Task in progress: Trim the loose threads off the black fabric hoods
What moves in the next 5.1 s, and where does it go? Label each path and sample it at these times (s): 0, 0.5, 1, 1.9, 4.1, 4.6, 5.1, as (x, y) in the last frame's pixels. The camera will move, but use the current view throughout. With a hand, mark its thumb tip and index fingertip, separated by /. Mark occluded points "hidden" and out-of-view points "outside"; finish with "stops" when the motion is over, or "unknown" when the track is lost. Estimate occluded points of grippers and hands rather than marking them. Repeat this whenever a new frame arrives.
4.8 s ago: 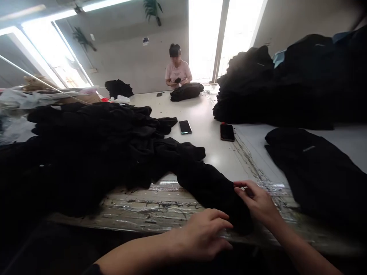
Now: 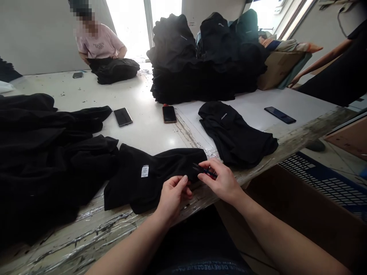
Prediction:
black fabric hood: (156, 175) (154, 174) (153, 175) (163, 178) (152, 184) (160, 183) (162, 186)
thread snips: (205, 171) (199, 179) (200, 180) (206, 154) (220, 139) (178, 143) (204, 173)
left hand: (190, 176)/(190, 182) (188, 177)/(190, 185) (188, 178)/(190, 186) (171, 163)/(172, 165) (98, 265)/(104, 244) (150, 157)/(150, 149) (150, 190)/(155, 185)
right hand: (201, 174)/(200, 167) (198, 179)/(196, 179) (199, 180)/(196, 180) (196, 156)/(197, 152) (211, 142)/(210, 142) (176, 145)/(174, 142) (195, 181)/(192, 172)

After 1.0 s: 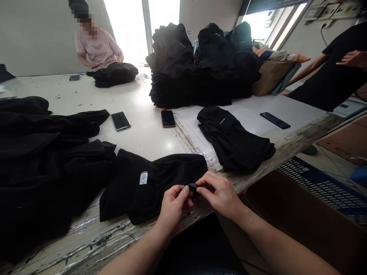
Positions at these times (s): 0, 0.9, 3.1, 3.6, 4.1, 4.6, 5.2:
black fabric hood: (153, 182) (163, 185) (152, 192) (160, 190) (163, 194) (159, 194) (159, 194)
thread snips: (201, 187) (206, 159) (221, 144) (177, 148) (206, 180) (172, 198) (174, 197)
left hand: (189, 185)/(191, 193) (171, 169)/(171, 171) outside/(100, 262) (150, 163)/(149, 155) (150, 199)/(155, 193) (157, 201)/(160, 200) (156, 199)/(158, 198)
right hand: (200, 187)/(198, 187) (196, 162)/(197, 158) (212, 147)/(210, 148) (175, 150)/(174, 147) (196, 188)/(193, 179) (173, 202)/(169, 197) (174, 196)/(171, 196)

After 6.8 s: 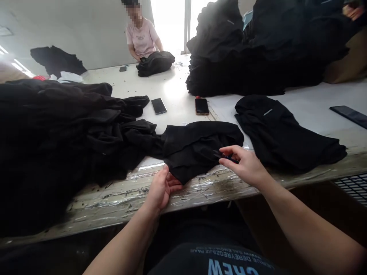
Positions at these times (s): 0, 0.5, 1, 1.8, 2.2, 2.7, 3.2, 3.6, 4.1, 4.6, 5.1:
black fabric hood: (198, 147) (202, 146) (200, 150) (201, 151) (201, 150) (201, 150) (202, 150) (201, 148) (202, 150) (201, 149) (205, 152)
thread snips: (227, 157) (205, 182) (209, 185) (210, 188) (214, 191) (213, 189) (213, 190) (212, 191) (212, 183) (210, 185) (211, 193)
left hand: (170, 164)/(175, 170) (189, 178)/(192, 182) (195, 186)/(198, 191) (190, 179)/(191, 181) (198, 186)/(197, 183) (198, 186)/(197, 184) (202, 188)/(200, 186) (198, 181)/(200, 185) (193, 178)/(197, 185) (195, 177)/(198, 186) (197, 176)/(202, 189)
right hand: (220, 158)/(221, 151) (202, 183)/(200, 180) (203, 184)/(201, 183) (207, 190)/(204, 184) (204, 192)/(201, 188) (205, 189)/(203, 189) (204, 190)/(202, 188) (203, 193)/(203, 189) (211, 185)/(207, 181) (208, 185)/(204, 185) (210, 196)/(207, 196)

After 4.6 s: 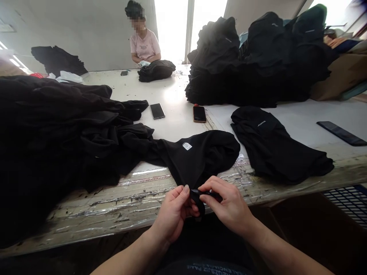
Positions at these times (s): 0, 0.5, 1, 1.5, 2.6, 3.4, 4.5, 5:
black fabric hood: (198, 157) (202, 160) (204, 170) (205, 168) (204, 178) (206, 184) stops
thread snips: (205, 194) (206, 203) (213, 216) (203, 188) (202, 177) (223, 170) (222, 172) (203, 189)
left hand: (191, 186)/(194, 195) (192, 185)/(198, 198) (181, 163)/(179, 166) (187, 182)/(190, 185) (186, 189)/(185, 168) (188, 186)/(188, 189) (188, 186)/(188, 188) (189, 187)/(192, 187)
right hand: (203, 195)/(199, 194) (205, 206)/(202, 206) (215, 227)/(207, 215) (202, 191)/(198, 184) (195, 188)/(194, 186) (208, 167)/(211, 177) (208, 172)/(210, 180) (204, 192)/(198, 187)

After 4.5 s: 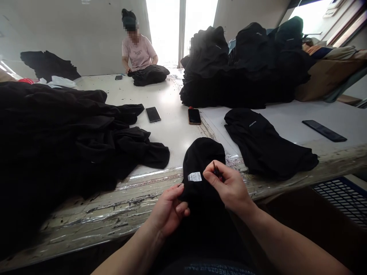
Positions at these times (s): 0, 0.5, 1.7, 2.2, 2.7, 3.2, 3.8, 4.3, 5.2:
black fabric hood: (204, 185) (204, 184) (201, 181) (203, 185) (153, 145) (175, 132) (187, 158) stops
thread snips: (217, 171) (200, 188) (198, 186) (232, 127) (242, 116) (249, 112) (199, 198) (193, 185) (200, 185)
left hand: (186, 186)/(186, 188) (186, 187)/(190, 187) (184, 183)/(186, 187) (188, 198)/(186, 194) unknown
right hand: (204, 172)/(207, 179) (201, 191)/(195, 187) (199, 185)/(192, 182) (218, 133)/(223, 127) (231, 117)/(234, 118) (232, 116)/(233, 117) (196, 203)/(194, 199) (195, 184)/(193, 185) (190, 191)/(190, 191)

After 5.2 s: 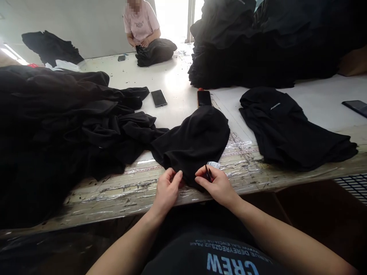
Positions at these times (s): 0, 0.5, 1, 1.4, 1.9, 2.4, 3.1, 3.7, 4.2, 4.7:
thread snips: (208, 173) (209, 176) (222, 162) (199, 174) (195, 177) (197, 182) (211, 187) (208, 190) (210, 191) (215, 192)
left hand: (183, 171)/(181, 178) (171, 162)/(170, 167) (164, 159)/(165, 164) (169, 164)/(169, 164) (184, 174)/(181, 169) (189, 180)/(186, 176) (195, 186)/(192, 182) (197, 190)/(198, 189) (204, 193)/(204, 191) (209, 194)/(209, 194)
right hand: (196, 179)/(197, 179) (197, 177)/(196, 172) (208, 162)/(208, 169) (190, 180)/(188, 168) (192, 180)/(189, 175) (196, 185)/(193, 181) (201, 189)/(199, 188) (205, 193)/(201, 188) (209, 195)/(204, 191) (214, 196)/(209, 193)

